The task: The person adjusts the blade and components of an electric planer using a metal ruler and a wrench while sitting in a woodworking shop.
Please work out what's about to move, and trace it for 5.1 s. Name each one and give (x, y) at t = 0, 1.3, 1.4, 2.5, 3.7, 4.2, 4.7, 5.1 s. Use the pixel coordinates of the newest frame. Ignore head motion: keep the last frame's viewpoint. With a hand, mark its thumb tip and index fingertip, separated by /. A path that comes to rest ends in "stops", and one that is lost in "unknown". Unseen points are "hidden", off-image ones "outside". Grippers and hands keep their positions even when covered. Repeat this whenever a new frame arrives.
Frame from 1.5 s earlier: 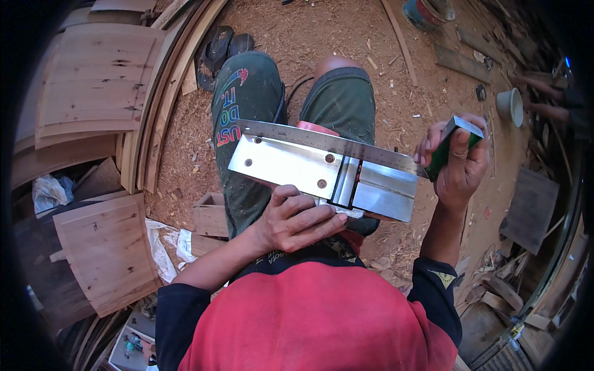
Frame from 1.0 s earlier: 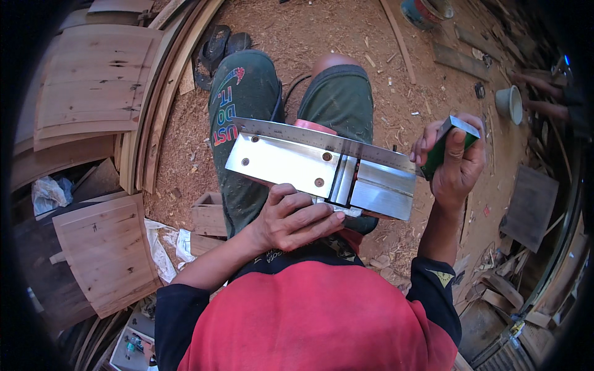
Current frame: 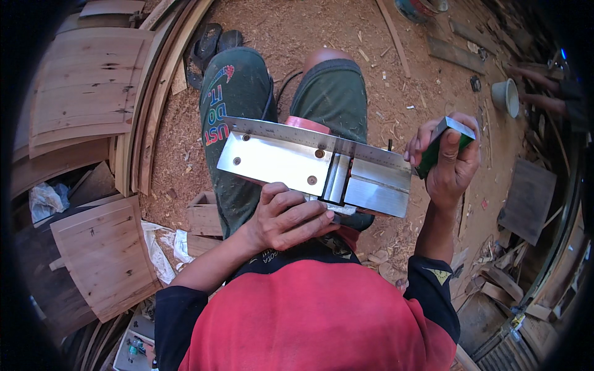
steel try square ruler with green handle: (334, 144) (335, 145) (335, 146) (333, 144) (333, 143) (356, 97) (316, 114) (328, 167)
right hand: (455, 136)/(444, 116) (455, 141)/(447, 121) (455, 142)/(447, 122) (462, 142)/(454, 123) (463, 140)/(455, 121) (490, 123)/(473, 110) (487, 119)/(466, 95) (491, 176)/(477, 148)

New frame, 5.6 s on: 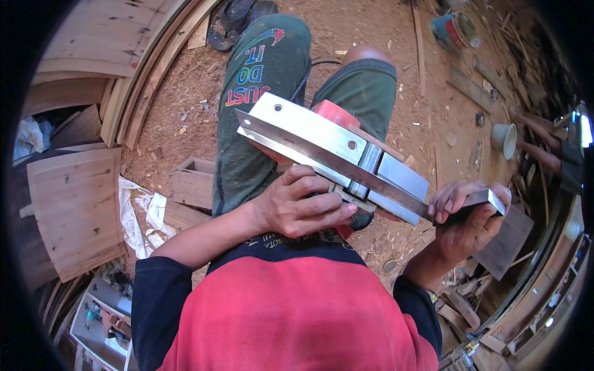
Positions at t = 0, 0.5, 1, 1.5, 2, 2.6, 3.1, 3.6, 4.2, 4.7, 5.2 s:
steel try square ruler with green handle: (349, 170) (351, 170) (352, 174) (354, 176) (356, 175) (357, 177) (385, 141) (375, 126) (343, 72) (330, 70) (330, 70)
right hand: (495, 214)/(483, 192) (485, 213)/(475, 195) (479, 220)/(473, 198) (478, 222)/(471, 200) (478, 225)/(470, 203) (477, 228)/(471, 207) (507, 190)/(502, 166) (499, 142)/(488, 124) (443, 68)/(424, 69) (404, 128)/(404, 106) (378, 192)/(362, 178)

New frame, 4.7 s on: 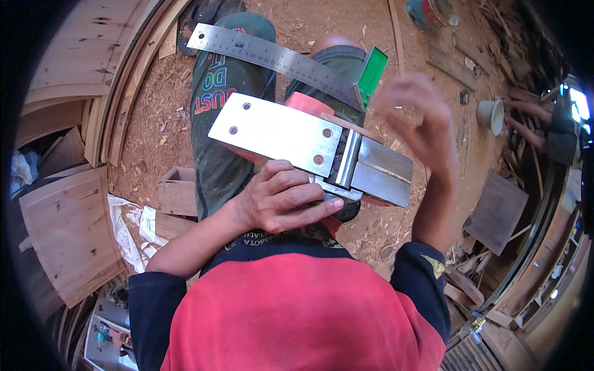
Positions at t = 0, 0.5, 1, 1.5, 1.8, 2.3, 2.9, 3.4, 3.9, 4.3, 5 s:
electric planer with silver sole: (314, 148) (312, 149) (312, 150) (311, 151) (311, 151) (310, 151) (311, 150) (311, 150) (330, 159) stops
steel try square ruler with green handle: (292, 64) (292, 64) (292, 64) (292, 64) (292, 64) (292, 64) (292, 64) (292, 64) (292, 64) (298, 67) (356, 43)
left hand: (314, 205)/(339, 203) (311, 208)/(336, 204) (311, 208)/(335, 205) (317, 212)/(341, 210) (318, 212)/(342, 210) (318, 212)/(340, 211) (316, 210)/(338, 211) (312, 211)/(337, 208) (286, 357)/(279, 292) outside unknown
right hand: (379, 115)/(376, 92) (358, 185)/(338, 172) (357, 185)/(339, 171) (357, 185)/(343, 171) (356, 186)/(345, 172) (352, 174)/(346, 161) (354, 145)/(351, 136) (363, 133)/(357, 121) (375, 52)/(384, 42) (365, 58)/(377, 46) (448, 64)/(432, 49)

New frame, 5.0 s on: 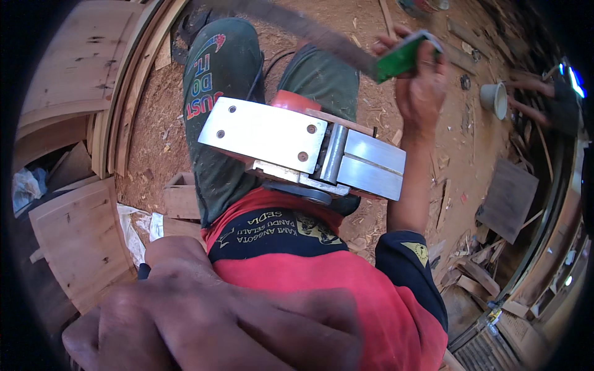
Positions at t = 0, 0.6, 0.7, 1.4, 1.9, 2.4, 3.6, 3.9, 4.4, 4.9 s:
steel try square ruler with green handle: (304, 28) (328, 103) (322, 109) (307, 113) (316, 114) (319, 114) (321, 118) (322, 118) (327, 70) (281, 61)
right hand: (433, 44)/(416, 31) (482, 129)/(467, 109) (475, 127)/(460, 108) (470, 122)/(453, 103) (464, 125)/(451, 105) (463, 129)/(451, 104) (457, 132)/(449, 110) (459, 132)/(449, 113) (450, 73)/(428, 70) (372, 63)/(376, 55)

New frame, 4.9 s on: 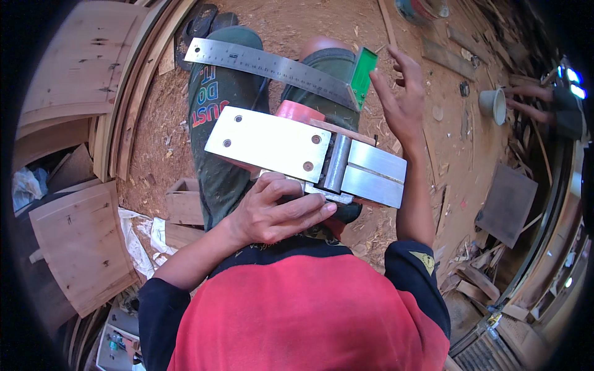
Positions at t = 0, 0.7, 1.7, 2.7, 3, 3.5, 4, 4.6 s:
right hand: (373, 73)/(378, 65) (356, 146)/(334, 141) (356, 158)/(335, 153) (352, 165)/(330, 160) (357, 146)/(335, 139) (351, 146)/(334, 142) (350, 179)/(328, 173) (350, 161)/(337, 152)

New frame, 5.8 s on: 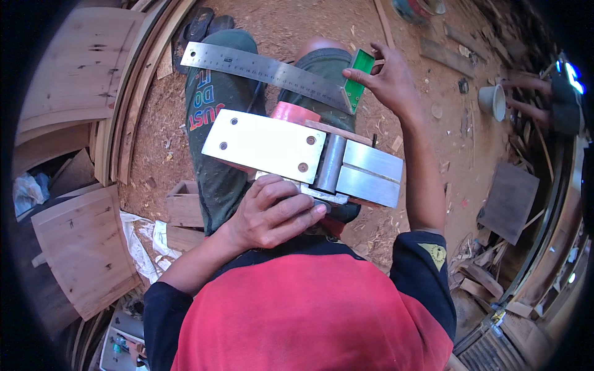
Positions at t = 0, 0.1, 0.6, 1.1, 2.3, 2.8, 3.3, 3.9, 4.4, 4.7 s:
steel try square ruler with green handle: (282, 75) (280, 75) (295, 68) (329, 110) (318, 126) (322, 127) stops
left hand: (308, 219)/(322, 208) (312, 216)/(318, 207) (314, 208)/(316, 208) (316, 210)/(316, 206) (316, 210)/(317, 206) (316, 210)/(316, 206) (312, 210)/(316, 208) (300, 216)/(322, 208) stops
right hand: (345, 74)/(367, 48) (349, 68)/(369, 50) (389, 49)/(375, 44) (490, 116)/(469, 105) (460, 131)/(447, 114) (457, 133)/(444, 113) (452, 135)/(443, 121) stops

